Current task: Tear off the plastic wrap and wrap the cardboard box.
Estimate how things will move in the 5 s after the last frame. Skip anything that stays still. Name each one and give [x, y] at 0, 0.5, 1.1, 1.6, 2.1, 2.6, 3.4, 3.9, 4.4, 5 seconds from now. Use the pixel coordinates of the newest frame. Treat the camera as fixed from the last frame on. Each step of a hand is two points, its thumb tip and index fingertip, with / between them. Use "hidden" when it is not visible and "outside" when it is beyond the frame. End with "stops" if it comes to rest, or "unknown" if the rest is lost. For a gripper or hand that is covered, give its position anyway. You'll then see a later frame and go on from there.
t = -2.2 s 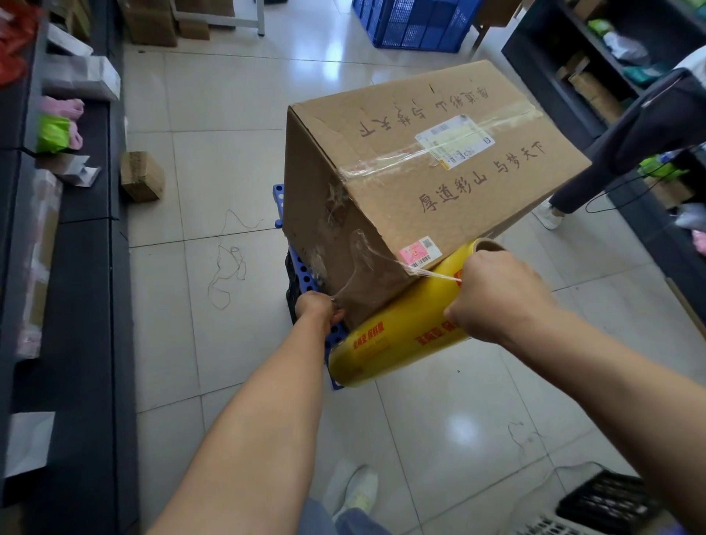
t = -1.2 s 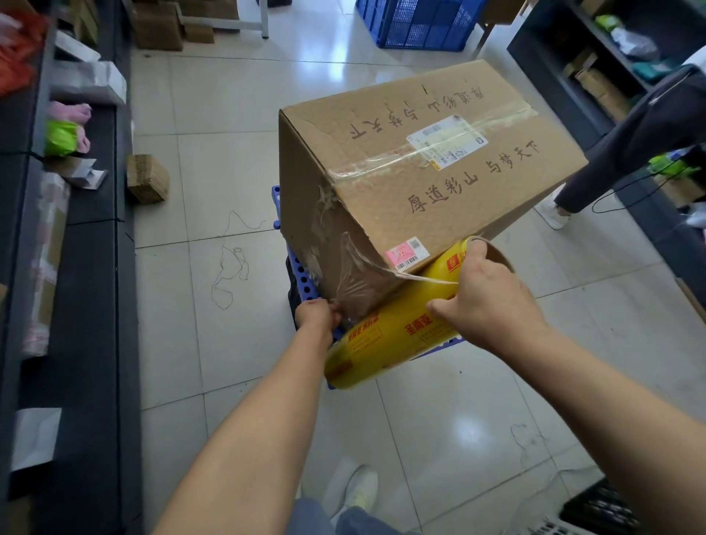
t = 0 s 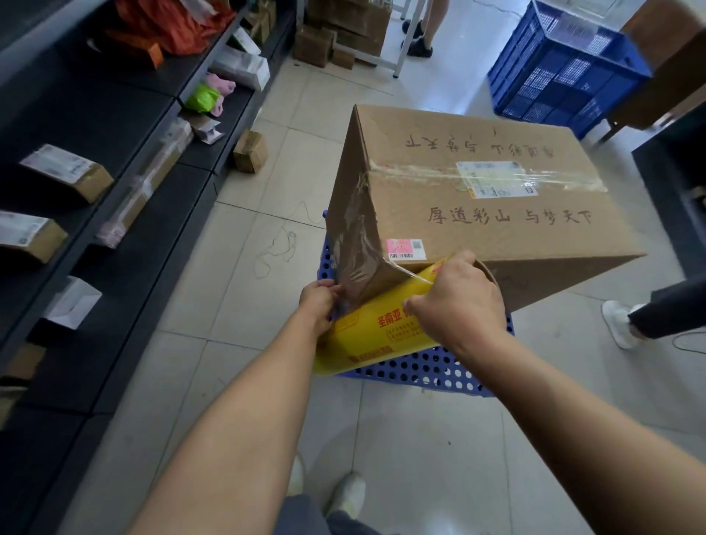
yellow roll of plastic wrap: [397, 320] [393, 318] [396, 316] [389, 319] [406, 327] [421, 326] [426, 328] [427, 333] [420, 331] [404, 327]
left hand: [335, 300]/[335, 285] [341, 303]/[341, 291] [335, 294]/[338, 287] [334, 310]/[346, 294] [347, 304]/[349, 289] [347, 303]/[349, 289] [343, 316]/[351, 290] [343, 333]/[349, 294] [335, 333]/[344, 306] [350, 324]/[344, 315]
right hand: [418, 292]/[447, 269] [412, 291]/[447, 265] [413, 291]/[448, 264] [424, 302]/[447, 265] [440, 295]/[457, 276] [451, 330]/[459, 278] [472, 313]/[470, 254] [469, 323]/[467, 290] [461, 321]/[458, 280] [447, 321]/[446, 272]

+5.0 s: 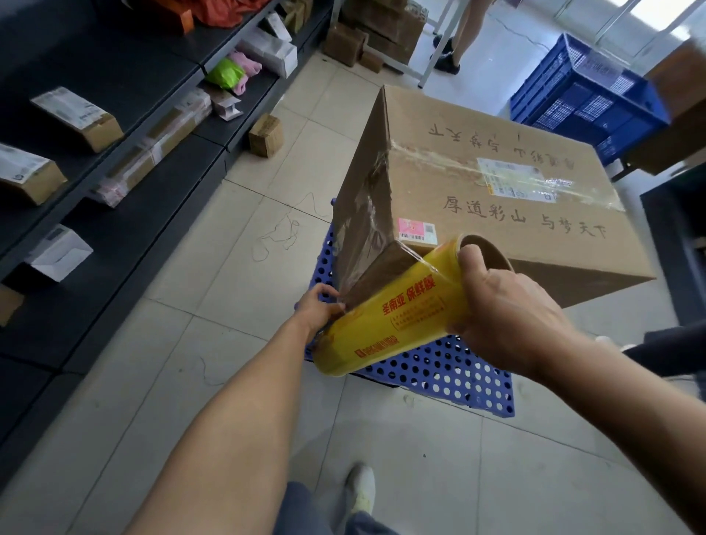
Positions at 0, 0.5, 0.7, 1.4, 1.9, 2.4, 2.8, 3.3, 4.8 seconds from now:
left hand: [344, 310]/[339, 299] [344, 312]/[337, 307] [322, 305]/[327, 302] [351, 342]/[350, 338] [345, 339]/[344, 349] [340, 335]/[336, 346] [334, 354]/[344, 356] [341, 342]/[345, 347] [347, 353]/[351, 356]
right hand: [450, 306]/[456, 254] [459, 308]/[464, 257] [456, 311]/[464, 253] [457, 305]/[453, 242] [454, 303]/[450, 238] [463, 307]/[456, 240] [464, 303]/[454, 245] [459, 312]/[445, 274] [438, 290]/[442, 277]

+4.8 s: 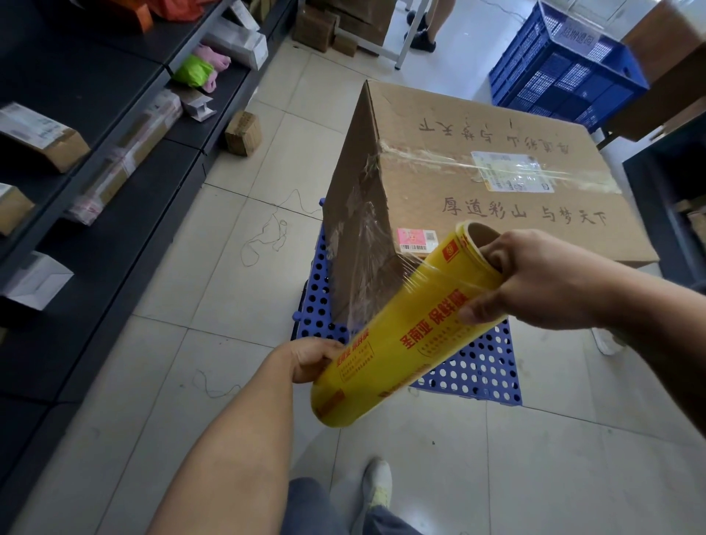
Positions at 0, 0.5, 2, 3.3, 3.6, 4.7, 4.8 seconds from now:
yellow roll of plastic wrap: [410, 325] [397, 315] [397, 318] [388, 311] [388, 314] [386, 320] [384, 323]
left hand: [353, 365]/[356, 365] [332, 322]/[335, 327] [324, 342]/[329, 345] [302, 325]/[310, 334] [313, 339]/[312, 342] [288, 342]/[299, 339] [286, 341]/[296, 339]
right hand: [451, 310]/[455, 298] [452, 323]/[452, 312] [462, 314]/[458, 301] [459, 320]/[459, 302] [456, 303]/[462, 296] [454, 294]/[460, 295] [448, 273]/[461, 294]

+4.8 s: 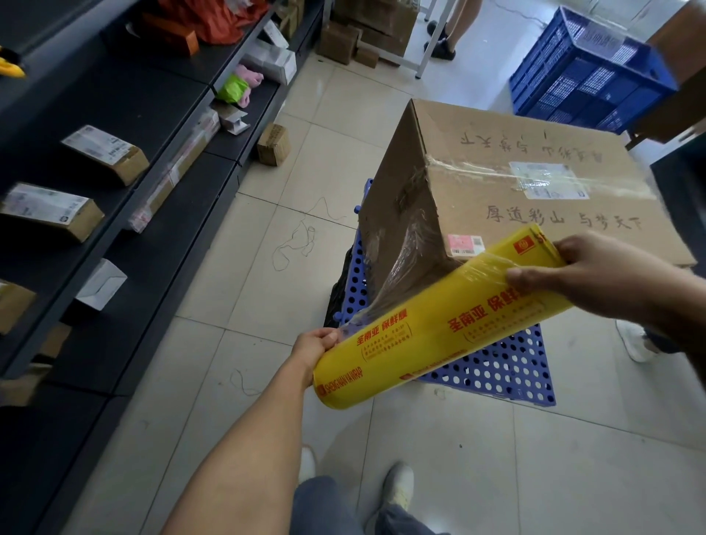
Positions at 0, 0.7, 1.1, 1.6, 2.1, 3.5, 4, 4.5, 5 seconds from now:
yellow roll of plastic wrap: [443, 318] [459, 320] [473, 330] [473, 323] [474, 328] [485, 336] [485, 329] [475, 329] [464, 336]
left hand: [334, 338]/[343, 337] [356, 338]/[360, 343] [401, 313]/[399, 308] [406, 263]/[403, 250] [403, 333]/[404, 322] [392, 339]/[403, 333] [384, 376]/[402, 370] [368, 361]/[375, 364] [362, 386]/[367, 380]
right hand: [504, 274]/[515, 292] [504, 253]/[526, 278] [483, 278]/[518, 285] [480, 278]/[512, 284] [477, 278]/[508, 287] [497, 287]/[513, 279] [511, 278]/[511, 271] [512, 275]/[516, 269] [517, 264]/[511, 261]

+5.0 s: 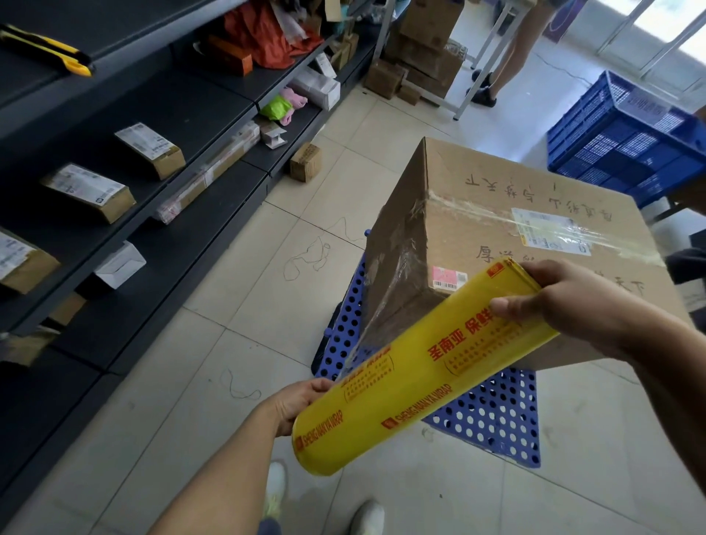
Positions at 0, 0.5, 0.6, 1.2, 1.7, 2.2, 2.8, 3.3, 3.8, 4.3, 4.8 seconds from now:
yellow roll of plastic wrap: [426, 366] [420, 370] [416, 365] [418, 358] [449, 351] [453, 343] [449, 335] [448, 336] [447, 338] stops
left hand: [334, 404]/[340, 400] [327, 418]/[332, 415] [328, 406]/[321, 409] [311, 390]/[316, 394] [292, 347]/[301, 350] [317, 312]/[323, 315] [361, 310]/[358, 297] [375, 292]/[374, 293] [370, 294]/[379, 284] [374, 287]/[379, 291] [362, 300]/[379, 289]
right hand: [487, 303]/[483, 300] [492, 298]/[483, 293] [493, 300]/[483, 293] [490, 304]/[488, 301] [471, 295]/[498, 308] [478, 302]/[507, 321] [467, 309]/[500, 334] [467, 307]/[501, 333] [468, 308]/[499, 331] [467, 306]/[499, 327] [466, 305]/[496, 325]

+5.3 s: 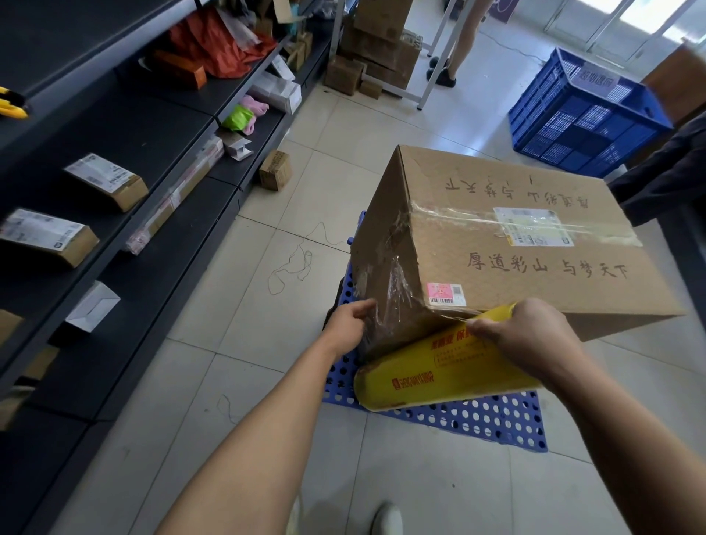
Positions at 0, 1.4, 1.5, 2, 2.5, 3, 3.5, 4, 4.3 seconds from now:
yellow roll of plastic wrap: [452, 363] [470, 379] [469, 379] [469, 376] [505, 387] [534, 381] [539, 377] [531, 376] [531, 377]
left hand: [358, 326]/[374, 302] [365, 360]/[346, 345] [362, 357]/[346, 342] [361, 343]/[361, 332] [368, 332]/[374, 329] [369, 331]/[387, 331] [367, 332]/[368, 334] [367, 333]/[361, 334] [368, 329]/[384, 319]
right hand: [463, 318]/[498, 334] [466, 333]/[486, 350] [467, 333]/[492, 349] [455, 349]/[486, 357] [523, 385]/[528, 375] [545, 346]/[587, 358] [530, 359]/[569, 341] [514, 352]/[549, 335] [514, 350]/[548, 336]

